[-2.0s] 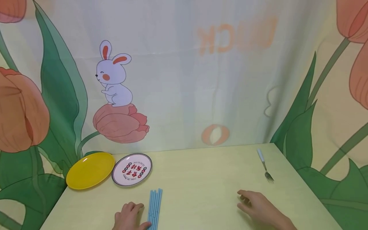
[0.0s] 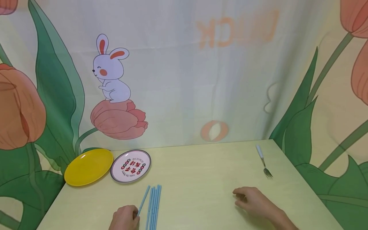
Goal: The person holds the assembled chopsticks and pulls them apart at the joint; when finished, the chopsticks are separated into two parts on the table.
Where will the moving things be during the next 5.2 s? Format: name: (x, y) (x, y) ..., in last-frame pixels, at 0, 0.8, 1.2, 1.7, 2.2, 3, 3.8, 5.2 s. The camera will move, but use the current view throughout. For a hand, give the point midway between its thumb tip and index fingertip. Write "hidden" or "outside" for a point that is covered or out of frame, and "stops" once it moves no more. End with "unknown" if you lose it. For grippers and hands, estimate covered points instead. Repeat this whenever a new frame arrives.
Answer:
light blue chopstick lower half: (138, 215) (138, 205) (144, 202) (154, 199) (161, 196) (173, 193) (179, 192) hidden
light blue chopstick upper half: (145, 196) (149, 191) (160, 190) (168, 190) (177, 190) (189, 191) (195, 191) hidden
left hand: (143, 209) (141, 201) (147, 197) (157, 194) (163, 192) (171, 188) (177, 188) unknown
right hand: (230, 192) (221, 187) (217, 185) (212, 184) (208, 182) (201, 183) (194, 186) unknown

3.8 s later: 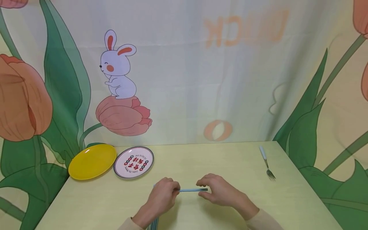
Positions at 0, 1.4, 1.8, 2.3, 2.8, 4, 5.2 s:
light blue chopstick lower half: (181, 190) hidden (171, 183) (175, 184) (179, 186) (184, 188) (186, 188)
light blue chopstick upper half: (197, 190) hidden (214, 183) (216, 188) (216, 194) (215, 204) (216, 213)

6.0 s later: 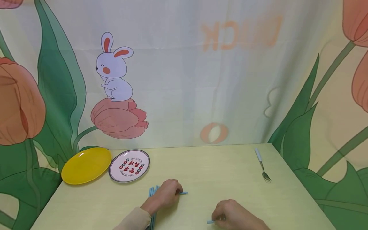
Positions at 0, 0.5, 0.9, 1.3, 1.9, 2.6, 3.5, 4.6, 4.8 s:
light blue chopstick upper half: (212, 222) (213, 224) (213, 225) (213, 226) (213, 228) (213, 229) (215, 229) hidden hidden
left hand: (181, 187) (181, 187) (180, 187) (179, 186) (170, 191) (162, 203) (158, 208) (152, 212) (152, 211)
right hand: (210, 214) (210, 215) (211, 216) (212, 218) (212, 219) (212, 220) (214, 221) stops

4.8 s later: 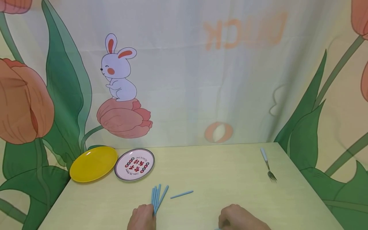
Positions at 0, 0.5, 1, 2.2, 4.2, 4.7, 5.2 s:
light blue chopstick lower half: (156, 211) (156, 210) (157, 206) (171, 195) (186, 192) (155, 177) (166, 185)
light blue chopstick upper half: (164, 195) (164, 193) (165, 191) (185, 185) (194, 191) (225, 178) (218, 188)
left hand: (156, 209) (156, 208) (156, 204) (169, 192) (186, 185) (158, 174) (167, 179)
right hand: (219, 221) (219, 220) (216, 216) (205, 192) (195, 185) (221, 174) (214, 183)

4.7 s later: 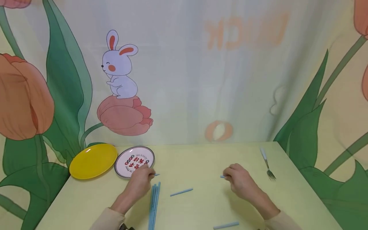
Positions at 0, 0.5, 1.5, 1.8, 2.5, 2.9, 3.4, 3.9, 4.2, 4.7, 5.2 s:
light blue chopstick lower half: (155, 175) (166, 183) (172, 182) (174, 181) (178, 180) (180, 182) (183, 183) (185, 185) (186, 186) (187, 188) (188, 189)
light blue chopstick upper half: (225, 176) (218, 186) (218, 192) (218, 194) (219, 199) (219, 203) (219, 208) (218, 212) (217, 215) (217, 216) (217, 218)
left hand: (158, 172) (167, 177) (172, 176) (173, 175) (177, 175) (180, 176) (182, 177) (184, 179) (185, 180) stops
right hand: (221, 173) (214, 181) (214, 187) (215, 189) (216, 195) (216, 198) (216, 202) (214, 205) (214, 207) stops

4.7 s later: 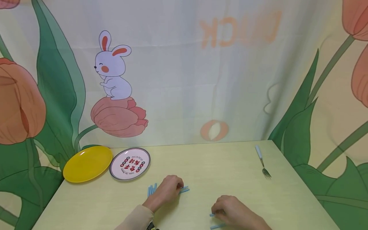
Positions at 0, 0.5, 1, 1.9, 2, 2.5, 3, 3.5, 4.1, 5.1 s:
light blue chopstick upper half: (214, 215) (214, 217) (213, 218) (213, 221) (213, 220) (213, 222) stops
left hand: (183, 182) (183, 183) (183, 183) (180, 182) (179, 183) (172, 188) (165, 198) (160, 203) (158, 206) (156, 210)
right hand: (211, 207) (211, 208) (211, 210) (210, 213) stops

